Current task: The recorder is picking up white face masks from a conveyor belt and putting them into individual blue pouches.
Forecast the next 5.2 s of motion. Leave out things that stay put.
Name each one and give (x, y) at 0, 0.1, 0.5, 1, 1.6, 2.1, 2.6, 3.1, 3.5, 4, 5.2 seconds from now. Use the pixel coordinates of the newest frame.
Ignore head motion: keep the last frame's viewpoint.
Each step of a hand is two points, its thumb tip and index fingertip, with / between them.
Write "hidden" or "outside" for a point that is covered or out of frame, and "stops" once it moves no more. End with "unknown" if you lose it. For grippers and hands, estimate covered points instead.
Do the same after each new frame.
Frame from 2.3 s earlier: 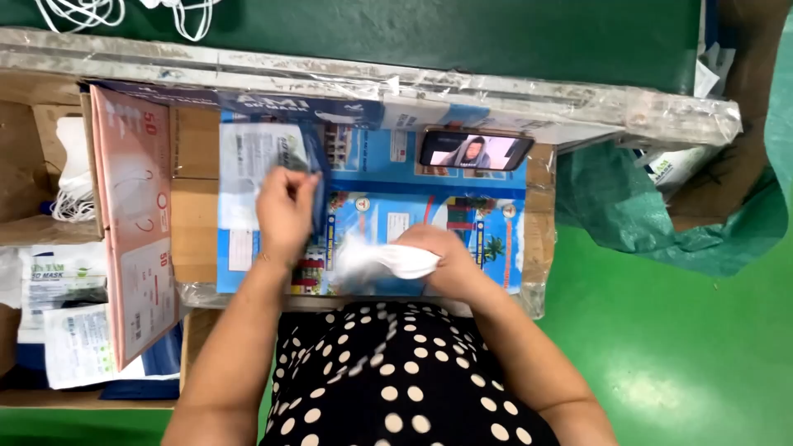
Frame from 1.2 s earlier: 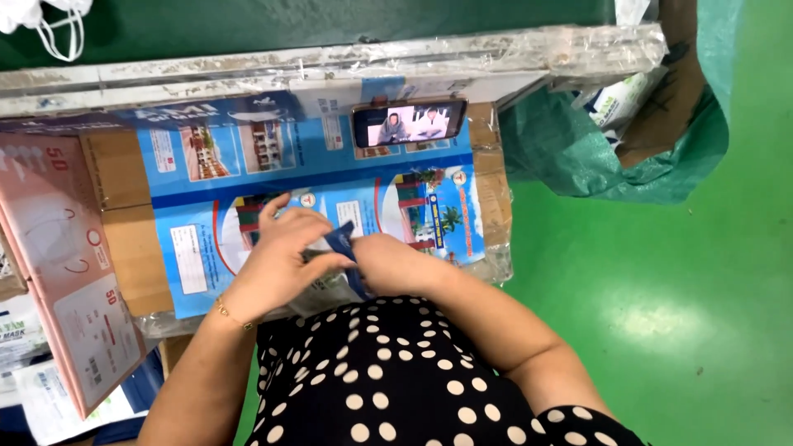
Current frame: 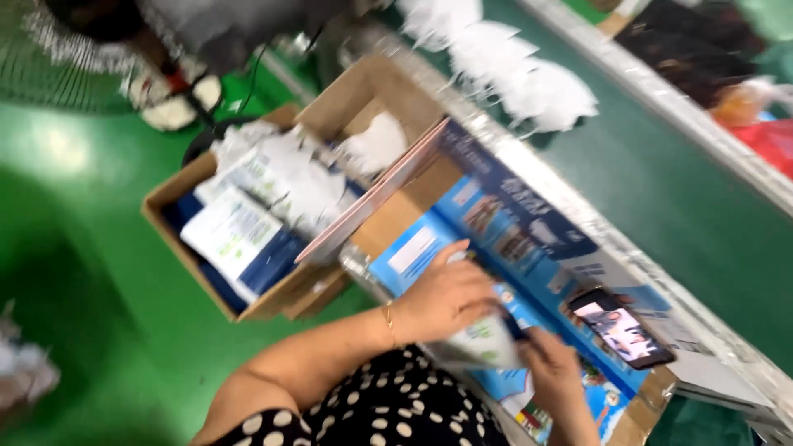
blue and white mask pouch: (481, 337) (548, 298) hidden hidden hidden hidden outside outside hidden hidden hidden
stack of blue and white pouches: (242, 242) (242, 242) (234, 241) (245, 231) (231, 216) (291, 198) (523, 297) (505, 323) (523, 345) (455, 285) (484, 260)
thin rubber band: hidden hidden hidden hidden hidden hidden (537, 284) (537, 284) (514, 346) outside hidden
left hand: (493, 308)/(491, 300) (459, 270)/(460, 251) (220, 255)/(212, 255) (225, 243)/(206, 260) (211, 220)/(201, 228) (226, 185)/(218, 172) (504, 263)/(500, 248) (489, 318)/(492, 298) (486, 334)/(502, 295) (433, 291)/(439, 265) (456, 248)/(461, 241)
right hand: (524, 347)/(523, 336) (574, 342)/(570, 337) (588, 318)/(582, 304) (519, 321)/(510, 312) (514, 338)/(504, 329) (513, 343)/(504, 335) (522, 367)/(533, 360) (522, 346)/(531, 333) (498, 376)/(510, 372) outside (585, 429)/(591, 385)

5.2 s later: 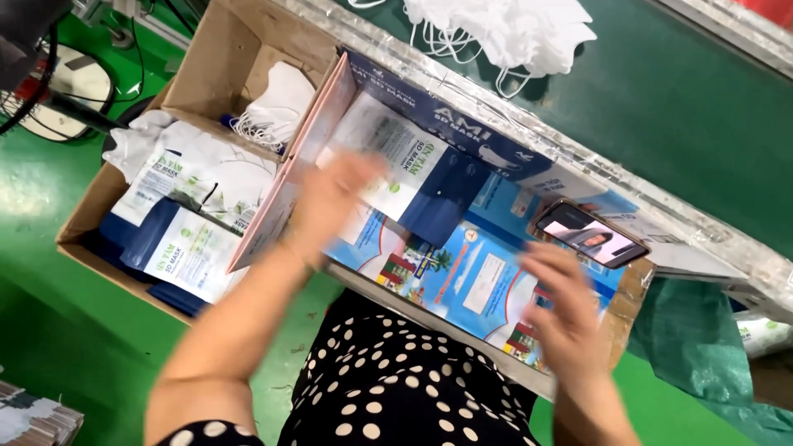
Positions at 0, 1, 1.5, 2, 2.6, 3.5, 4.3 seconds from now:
stack of white face masks: (545, 35) (545, 35) (545, 35) (527, 31) (510, 281) (505, 297) (506, 305)
left hand: (372, 179)/(376, 169) (399, 196)/(393, 179) (460, 145)/(465, 119) (513, 54)/(527, 29) (466, 277)/(489, 227) (479, 298)/(520, 263) (427, 204)/(419, 201)

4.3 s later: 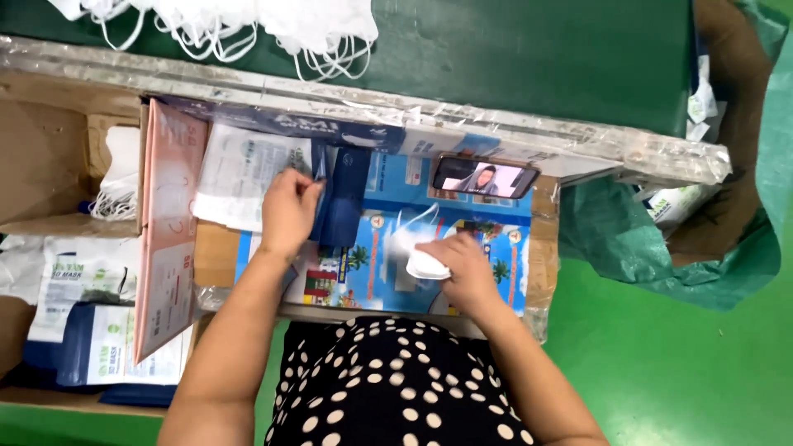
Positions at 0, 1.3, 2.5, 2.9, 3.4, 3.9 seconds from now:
blue and white mask pouch: (263, 173) (413, 284) (404, 257) (615, 54) stops
stack of white face masks: (325, 22) (325, 22) (325, 22) outside (434, 180) (397, 233)
left hand: (318, 187)/(309, 186) (401, 261)/(394, 251) (383, 231)/(377, 233) (375, 35)/outside (398, 189)/(400, 139) (382, 253)/(398, 199)
right hand: (435, 264)/(422, 244) (394, 288)/(387, 273) (432, 265)/(442, 263) (513, 204)/(500, 188) (466, 220)/(463, 163) (391, 258)/(400, 215)

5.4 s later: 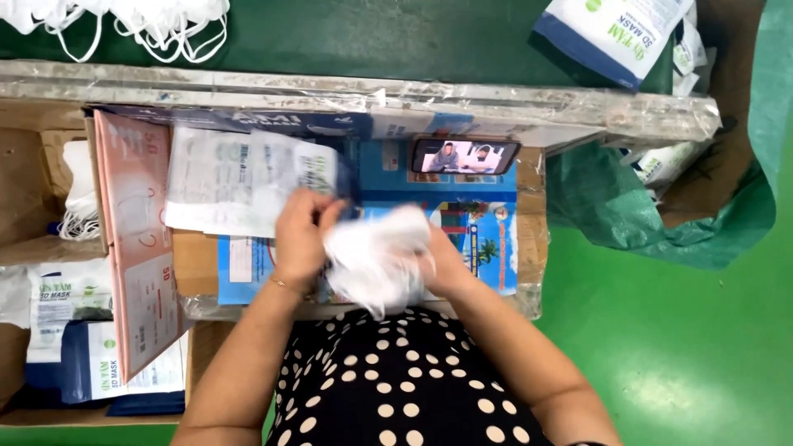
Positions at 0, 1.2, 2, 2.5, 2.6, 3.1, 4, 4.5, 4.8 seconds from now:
blue and white mask pouch: (266, 171) (452, 269) (491, 141) (598, 42) stops
stack of white face masks: outside outside outside (434, 126) (437, 209) (395, 237) (551, 313) (401, 243) (368, 244)
blue and white mask pouch: hidden hidden hidden hidden hidden hidden (241, 177) (248, 182) (323, 190)
left hand: (337, 203)/(322, 206) (385, 253)/(382, 237) (341, 120)/(320, 62) (403, 152)/(413, 121) (410, 219)/(423, 194) (368, 242)/(389, 199) (318, 199)/(315, 173) (314, 185)/(305, 173) (360, 226)/(348, 217)
right hand: (380, 261)/(379, 231) (404, 261)/(398, 238) (513, 188)/(498, 180) (480, 231)/(488, 172) (453, 238)/(464, 179) (391, 246)/(390, 216) (463, 268)/(450, 258) (415, 253)/(404, 232) (381, 256)/(385, 229)

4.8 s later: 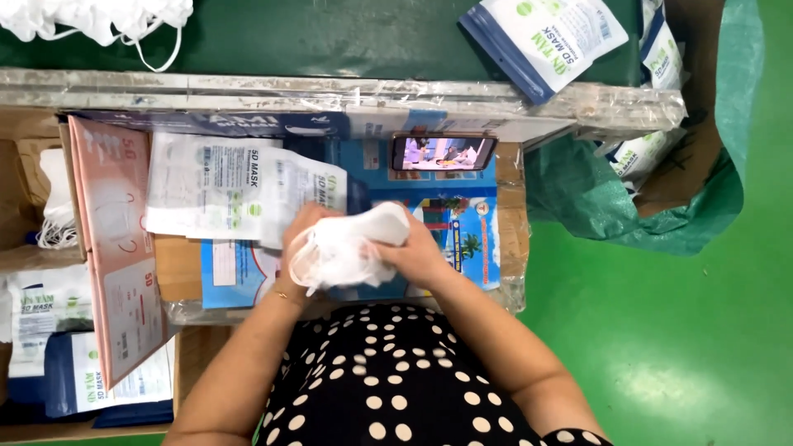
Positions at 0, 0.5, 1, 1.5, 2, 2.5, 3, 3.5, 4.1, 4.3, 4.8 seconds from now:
stack of white face masks: (353, 245) (378, 220) hidden hidden hidden hidden hidden hidden hidden hidden hidden
blue and white mask pouch: (304, 192) (321, 220) (354, 278) (350, 274) (349, 274) (350, 265) (532, 30) stops
stack of white face masks: (149, 15) (149, 15) (149, 15) (149, 15) (149, 15) (149, 15) outside (368, 223) (369, 241) (378, 242) (371, 226)
left hand: (344, 228)/(332, 219) (352, 230)/(342, 212) (367, 266)/(363, 240) (364, 248)/(360, 239) (361, 255)/(360, 245) (358, 247)/(353, 237) outside (360, 238)/(341, 167) (354, 244)/(369, 199) (359, 251)/(377, 205) (366, 247)/(356, 196)
right hand: (366, 256)/(369, 229) (371, 252)/(365, 240) (379, 281)/(375, 274) (374, 259)/(369, 232) (379, 244)/(375, 238) (385, 245)/(384, 244) (483, 183)/(477, 157) (402, 240)/(408, 199) (382, 249)/(396, 191) (381, 254)/(392, 193) (378, 248)/(372, 221)

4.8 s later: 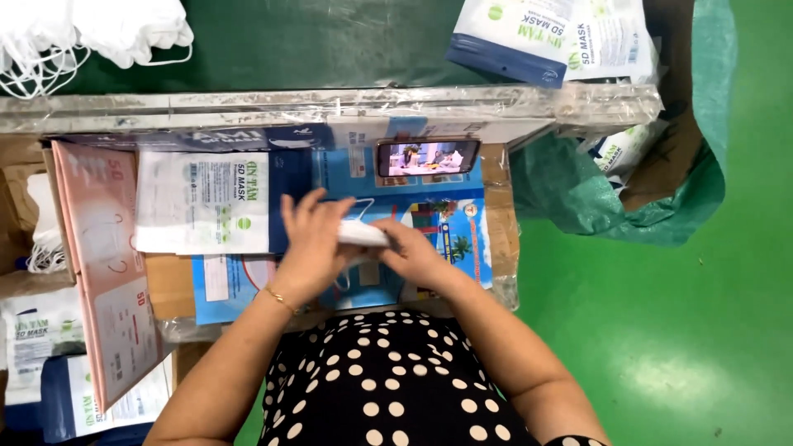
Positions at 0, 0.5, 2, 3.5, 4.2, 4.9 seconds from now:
stack of white face masks: (362, 233) (362, 246) (324, 267) hidden hidden hidden
blue and white mask pouch: hidden hidden (255, 191) (342, 274) (353, 273) (541, 1)
stack of white face masks: (139, 27) (139, 27) (139, 27) (139, 27) (139, 27) outside
left hand: (362, 252)/(350, 201) (352, 251)/(355, 195) (314, 233)/(308, 230) (350, 252)/(346, 243) (350, 246)/(348, 241) (294, 28)/(290, 1)
right hand: (375, 252)/(368, 225) (364, 265)/(363, 227) (354, 271)/(356, 237) (366, 257)/(360, 229) (375, 249)/(375, 243) (453, 203)/(449, 183)

